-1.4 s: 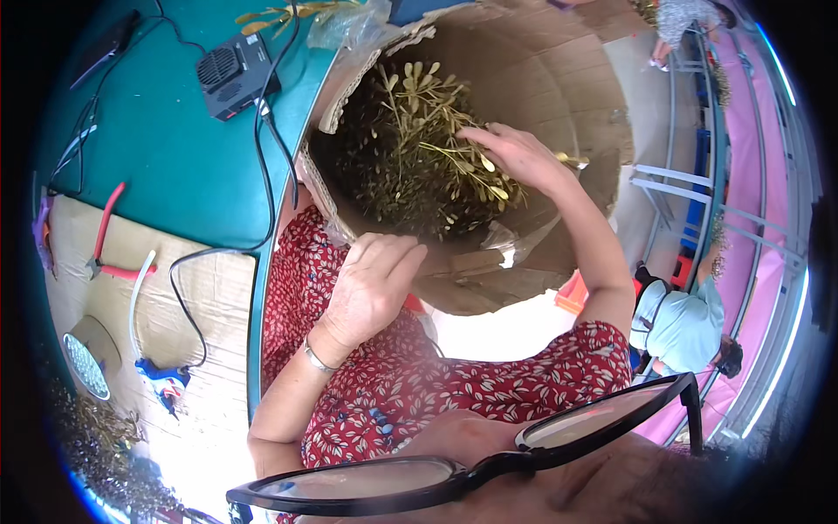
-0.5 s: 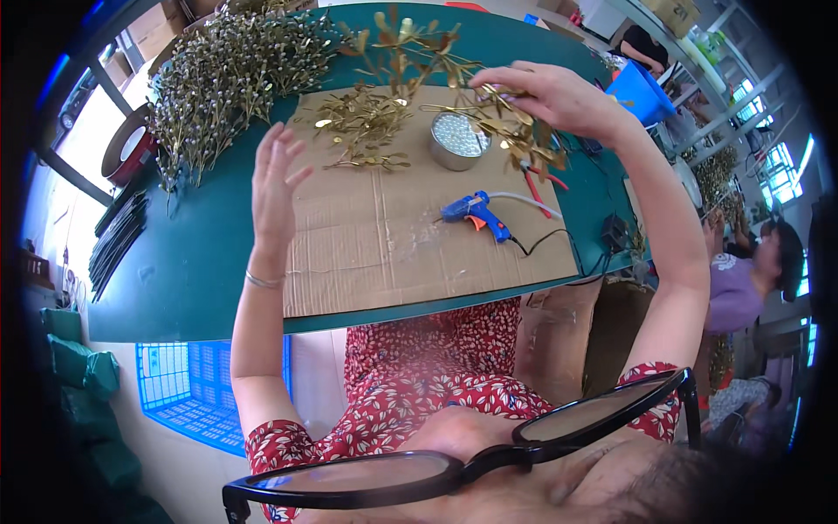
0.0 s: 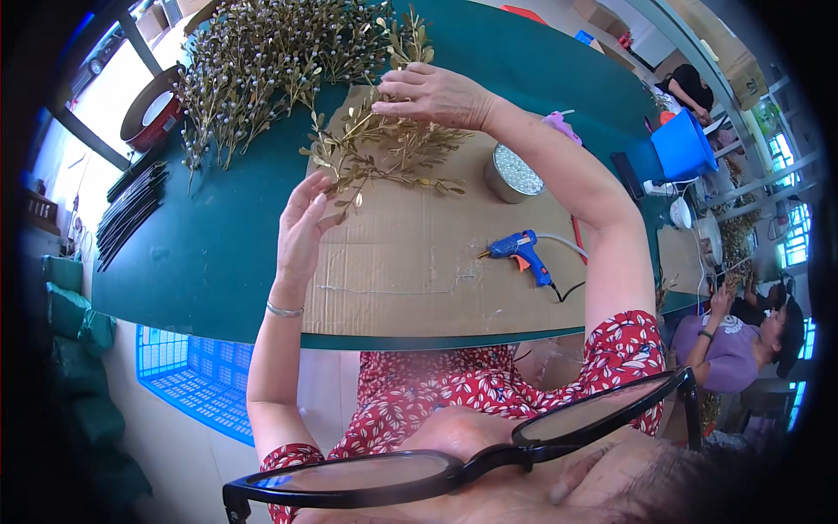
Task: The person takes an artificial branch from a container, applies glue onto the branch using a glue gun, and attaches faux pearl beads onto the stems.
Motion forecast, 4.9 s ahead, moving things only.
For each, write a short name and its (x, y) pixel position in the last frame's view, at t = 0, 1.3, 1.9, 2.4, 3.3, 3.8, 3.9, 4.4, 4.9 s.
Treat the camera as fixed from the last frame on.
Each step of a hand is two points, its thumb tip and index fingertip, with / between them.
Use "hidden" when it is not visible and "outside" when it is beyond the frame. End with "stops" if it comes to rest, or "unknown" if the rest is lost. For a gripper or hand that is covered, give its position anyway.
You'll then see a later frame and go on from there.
gold leafy sprig: hidden hidden (382, 189) (472, 273) (496, 271) (490, 264) (490, 265) (485, 265) (460, 254)
left hand: (318, 195)/(322, 173) (349, 57)/(327, 60) (363, 223)/(380, 216) (445, 309)/(457, 304) (482, 303)/(492, 291) (475, 289)/(479, 285) (478, 290)/(482, 285) (464, 287)/(479, 281) (446, 288)/(466, 275)
right hand: (410, 109)/(374, 111) (581, 286)/(579, 276) (521, 276)/(511, 253) (492, 271)/(480, 266) (533, 254)/(527, 252) (521, 267)/(523, 264) (518, 276)/(521, 268) (516, 258)/(522, 236) (574, 250)/(576, 239)

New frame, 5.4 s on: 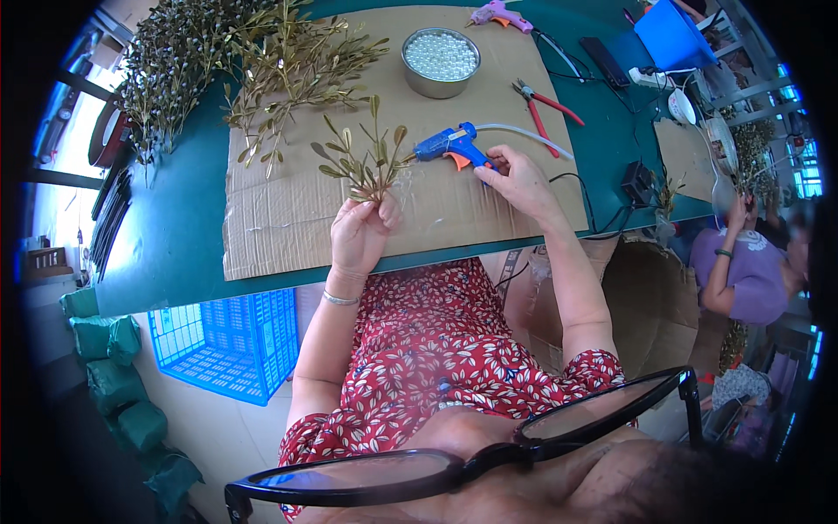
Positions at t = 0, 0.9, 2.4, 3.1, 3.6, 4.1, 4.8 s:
gold leafy sprig: (367, 160) (331, 173) (371, 155) (386, 158) (379, 156) (337, 143) (343, 152)
blue hot glue gun: (454, 143) (512, 141) (447, 187) (455, 188) (458, 184) (486, 137) (468, 153)
left hand: (367, 200)/(388, 184) (338, 206)/(361, 198) (366, 192)/(363, 172) (372, 197)/(365, 177) (369, 195)/(363, 172) (348, 182)/(344, 163) (354, 188)/(348, 170)
right hand: (481, 171)/(491, 158) (503, 185)/(491, 162) (449, 219)/(444, 217) (460, 216)/(459, 208) (468, 213)/(463, 209) (500, 161)/(497, 151) (453, 70)/(453, 63)

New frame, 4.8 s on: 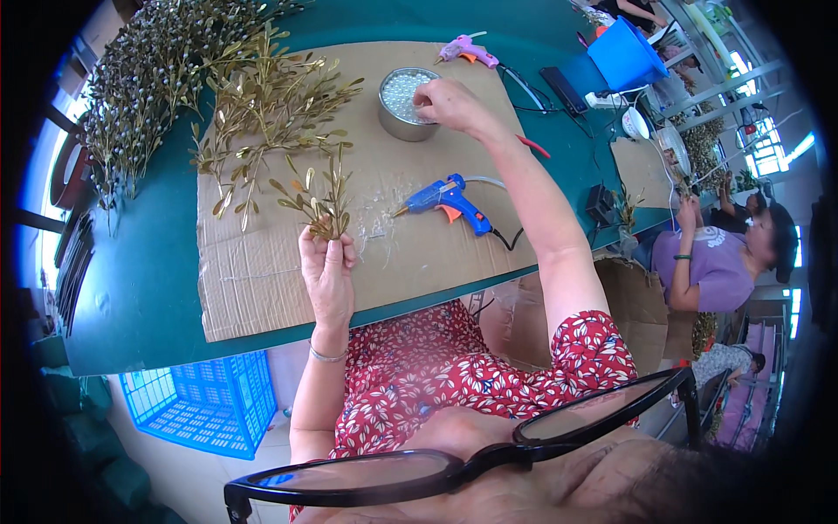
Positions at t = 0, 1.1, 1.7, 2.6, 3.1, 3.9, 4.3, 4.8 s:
gold leafy sprig: (321, 202) (358, 213) (361, 216) (351, 211) (348, 206) (360, 215) (365, 220) (377, 223)
blue hot glue gun: (444, 196) (444, 196) (444, 196) (444, 196) (466, 180) (449, 226) (451, 224) (459, 221)
white faux pearl bead: hidden (395, 238) (385, 237) (371, 238) (363, 239) (356, 259) (361, 261) (370, 263)
left hand: (335, 239)/(327, 220) (358, 251)/(345, 229) (361, 254)/(345, 230) (352, 249)/(344, 227) (345, 247)/(346, 229) (350, 254)/(357, 237) (352, 254)/(358, 234) (360, 256)/(364, 232)
right hand: (423, 111)/(422, 104) (396, 241)/(390, 233) (390, 241)/(385, 232) (472, 198)/(480, 185) (478, 210)/(470, 195) (455, 258)/(445, 254) (460, 254)/(451, 249) (472, 248)/(464, 246)

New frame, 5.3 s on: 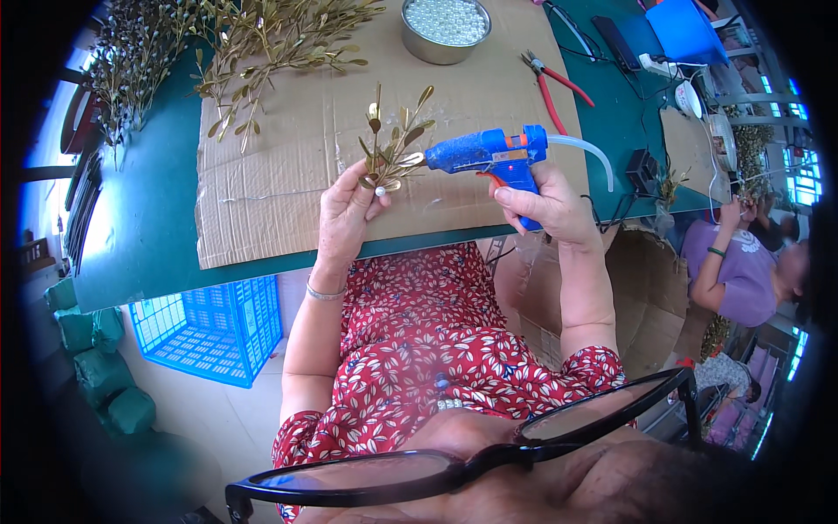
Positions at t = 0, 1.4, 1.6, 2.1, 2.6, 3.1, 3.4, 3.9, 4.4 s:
gold leafy sprig: (393, 147) (354, 126) (355, 125) (357, 124) (359, 130) (388, 139) (392, 141) (398, 143) (399, 145)
blue hot glue gun: (491, 155) (440, 118) stops
white faux pearl bead: (380, 191) (354, 169) (356, 169) (355, 170) (360, 172) (386, 183) (391, 186) stops
white faux pearl bead: hidden hidden hidden (450, 128) (445, 140) (427, 148) (420, 144) hidden hidden
left hand: (371, 183)/(379, 157) (347, 171)/(352, 145) (350, 170)/(356, 144) (349, 172)/(353, 151) (351, 175)/(353, 152) (370, 176)/(376, 151) (374, 180)/(381, 156) stops
right hand: (502, 190)/(491, 185) (446, 25)/(442, 17) (451, 19)/(447, 12) (454, 130)/(441, 118) (441, 152)/(444, 135) (433, 159)/(435, 140) (423, 159)/(425, 143) (418, 162)/(419, 146) (422, 163)/(416, 145)

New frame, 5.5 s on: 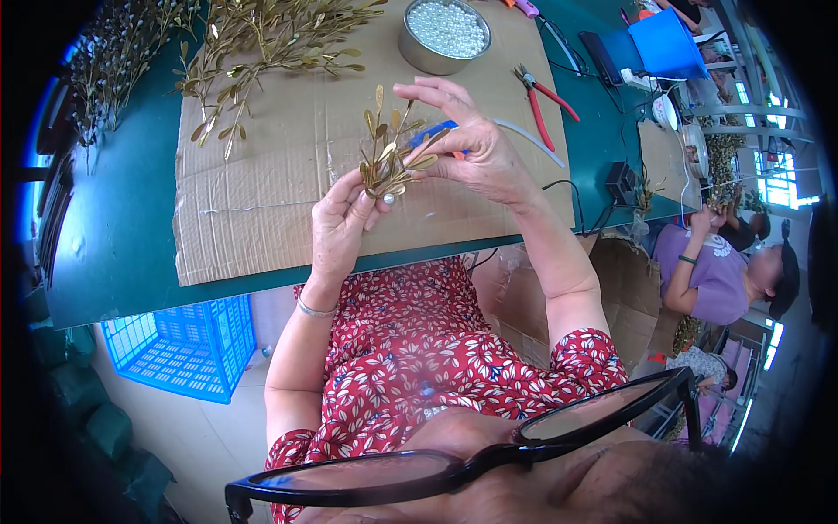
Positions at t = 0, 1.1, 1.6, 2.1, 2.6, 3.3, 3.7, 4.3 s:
gold leafy sprig: (393, 155) (326, 135) (355, 129) (351, 141) (355, 142) (342, 153) (333, 162) (348, 155)
blue hot glue gun: (440, 135) (454, 140) (564, 142) (505, 166) (495, 163) (501, 172) (488, 183) (495, 171)
white faux pearl bead: (389, 198) (353, 172) (358, 178) (362, 183) (365, 184) (356, 194) (348, 204) (358, 198)
left hand: (369, 191)/(374, 167) (339, 186)/(327, 153) (347, 176)/(342, 149) (339, 184)/(339, 153) (340, 182)/(342, 155) (336, 191)/(329, 159) (332, 196)/(322, 167) (331, 194)/(323, 164)

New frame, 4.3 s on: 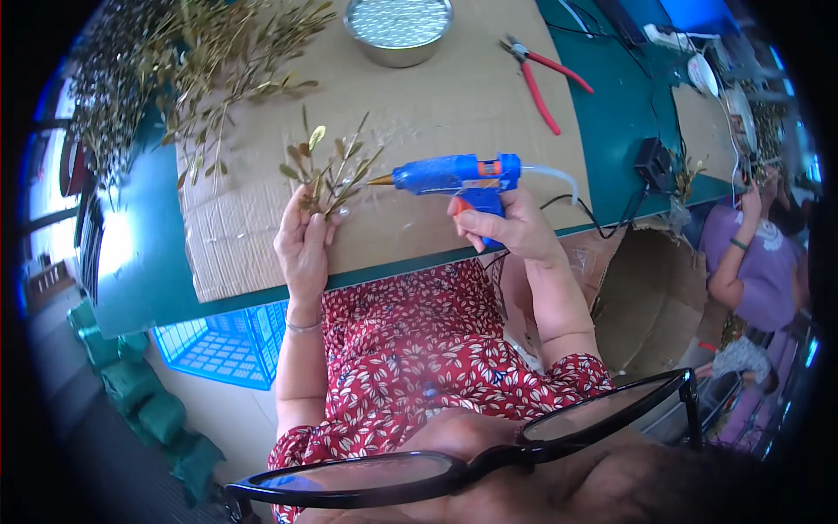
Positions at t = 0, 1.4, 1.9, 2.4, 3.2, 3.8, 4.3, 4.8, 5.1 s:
gold leafy sprig: (327, 173) (343, 172) (343, 171) (341, 171) (290, 166) (297, 170) (300, 170) (332, 163) (332, 164)
blue hot glue gun: (462, 177) (430, 192) (429, 192) (425, 187) (410, 142) (403, 138) stops
white faux pearl bead: (343, 214) (353, 208) (354, 207) (352, 207) (315, 198) (324, 206) (328, 201) (349, 202) (350, 204)
left hand: (315, 214)/(306, 185) (326, 211)/(316, 180) (328, 211)/(317, 180) (326, 211)/(315, 180) (297, 205)/(294, 179) (304, 211)/(302, 187) (308, 205)/(306, 178) (323, 206)/(315, 175) (323, 207)/(316, 176)
right hand: (463, 221)/(455, 208) (470, 211)/(458, 196) (469, 211)/(458, 197) (466, 208)/(455, 197) (454, 147)/(458, 134) (410, 30)/(410, 19) (403, 46)/(407, 37) (390, 169)/(387, 155) (387, 174)/(383, 161)

